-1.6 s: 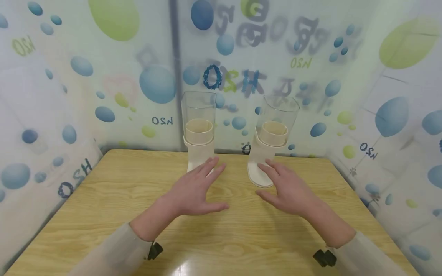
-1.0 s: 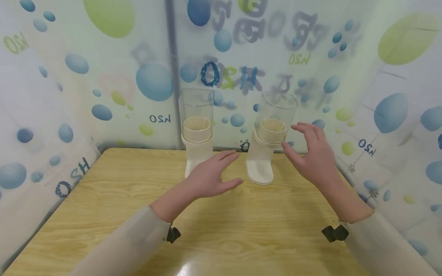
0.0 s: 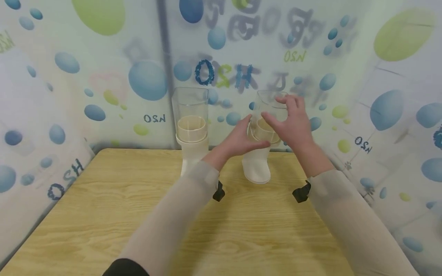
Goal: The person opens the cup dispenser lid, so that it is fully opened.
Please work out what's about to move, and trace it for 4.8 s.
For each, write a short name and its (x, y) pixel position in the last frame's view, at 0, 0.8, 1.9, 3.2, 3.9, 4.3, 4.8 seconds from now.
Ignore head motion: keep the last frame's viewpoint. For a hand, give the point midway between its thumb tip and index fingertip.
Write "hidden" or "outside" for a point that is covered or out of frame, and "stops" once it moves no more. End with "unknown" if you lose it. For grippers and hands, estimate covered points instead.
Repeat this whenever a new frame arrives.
clear plastic dispenser lid: (271, 114) (274, 120) (273, 120) (267, 120) (272, 118) (273, 119) (284, 113)
cream cup dispenser stand: (259, 150) (259, 155) (261, 158) (256, 160) stops
left hand: (256, 127) (261, 131) (263, 135) (259, 136) stops
right hand: (267, 107) (270, 111) (271, 112) (265, 106) (268, 104) (269, 104) (286, 97)

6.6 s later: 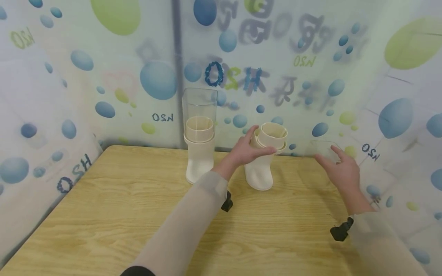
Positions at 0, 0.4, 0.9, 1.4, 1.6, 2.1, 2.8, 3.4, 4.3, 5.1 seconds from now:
left hand: (261, 136) (261, 135) (261, 134) (261, 133) (261, 133) (253, 135) (232, 167) (190, 163) (187, 122) (195, 126)
right hand: (322, 149) (319, 151) (315, 147) (314, 147) (314, 148) (317, 147) (296, 158) (251, 160) (199, 107) (198, 111)

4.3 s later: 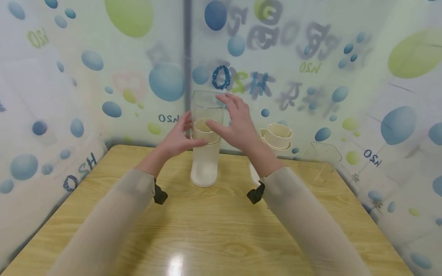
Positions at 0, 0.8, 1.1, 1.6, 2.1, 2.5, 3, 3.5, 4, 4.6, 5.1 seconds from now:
clear plastic dispenser lid: (207, 114) (209, 118) (210, 119) (211, 119) (212, 118) (210, 116) (212, 116) (213, 116) (223, 113) (246, 125) (257, 135)
left hand: (195, 124) (202, 128) (203, 131) (206, 134) (207, 135) (206, 134) (206, 134) (206, 134) (205, 135) (201, 133) (200, 131)
right hand: (208, 109) (207, 113) (210, 113) (208, 110) (207, 108) (204, 107) (204, 106) (207, 108) (223, 103) (250, 114) (261, 126)

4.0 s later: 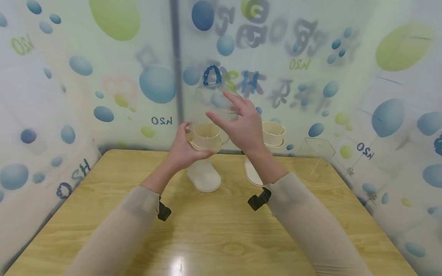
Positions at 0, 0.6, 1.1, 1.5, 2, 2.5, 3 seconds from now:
clear plastic dispenser lid: (214, 113) (238, 124) (249, 134) (258, 146) (285, 175) (314, 187) (331, 188)
right hand: (212, 103) (240, 113) (251, 124) (258, 139) (279, 167) (312, 173) (326, 170)

